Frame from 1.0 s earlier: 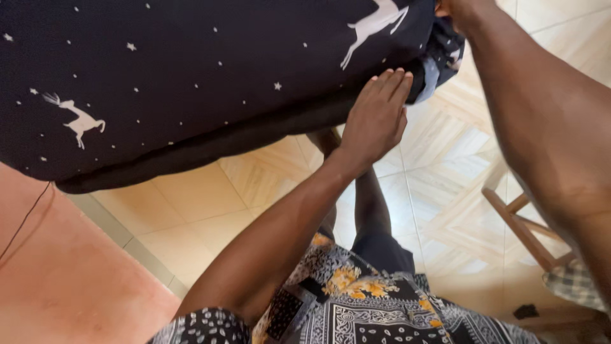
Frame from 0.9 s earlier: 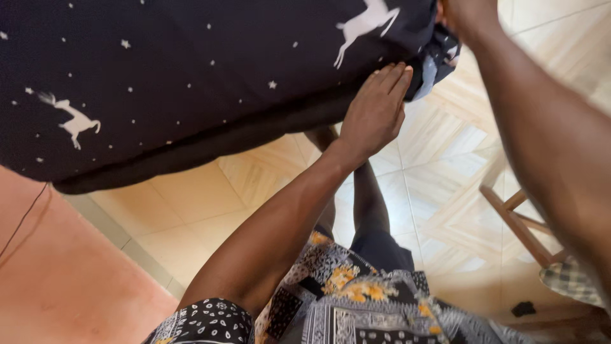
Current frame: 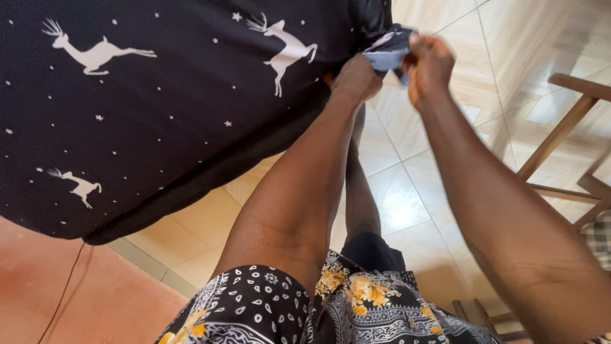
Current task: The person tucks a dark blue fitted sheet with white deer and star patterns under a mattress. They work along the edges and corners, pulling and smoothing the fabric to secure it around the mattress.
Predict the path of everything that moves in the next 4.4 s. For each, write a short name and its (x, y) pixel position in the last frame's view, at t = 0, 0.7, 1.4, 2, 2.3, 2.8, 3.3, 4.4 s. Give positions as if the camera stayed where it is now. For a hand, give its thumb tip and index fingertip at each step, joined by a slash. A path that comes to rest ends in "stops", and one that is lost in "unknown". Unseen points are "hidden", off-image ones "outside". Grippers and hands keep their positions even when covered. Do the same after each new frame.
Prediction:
dark blue deer-print sheet: (167, 100) (173, 108) (187, 117) (188, 113) (182, 108) (176, 106) (191, 93) outside
left hand: (373, 75)/(369, 62) (391, 42)/(382, 55) (373, 97)/(359, 61) (393, 85)/(367, 61) (387, 88)/(365, 54) (391, 94)/(366, 56) (395, 61)/(384, 54) (370, 31)/(350, 36)
right hand: (411, 37)/(411, 40) (384, 37)/(367, 23) (358, 18)/(357, 31) (353, 23)/(361, 38) (367, 27)/(369, 24) (374, 13)/(379, 6) (373, 19)/(385, 9) outside

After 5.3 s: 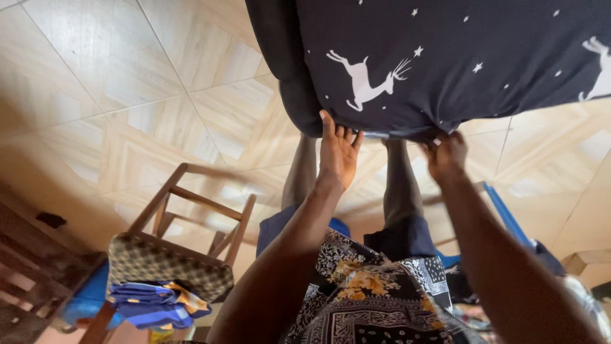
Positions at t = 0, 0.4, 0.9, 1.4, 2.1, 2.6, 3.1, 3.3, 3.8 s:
dark blue deer-print sheet: (444, 59) (459, 61) (457, 62) (467, 29) (476, 2) (446, 49) (445, 61) (431, 62) (435, 69)
left hand: (321, 112)/(337, 107) (326, 114)/(330, 105) (327, 128)/(359, 116) (324, 99)/(362, 92) (322, 80)/(347, 55) (341, 92)/(353, 89) (323, 103)/(336, 107) (340, 139)/(343, 135) (413, 130)/(414, 136)
right hand: (443, 122)/(441, 121) (409, 128)/(391, 126) (420, 128)/(419, 126) (429, 103)/(421, 88) (448, 65)/(414, 53) (431, 82)/(414, 70) (410, 133)/(401, 131) (411, 134)/(394, 137) (488, 124)/(480, 124)

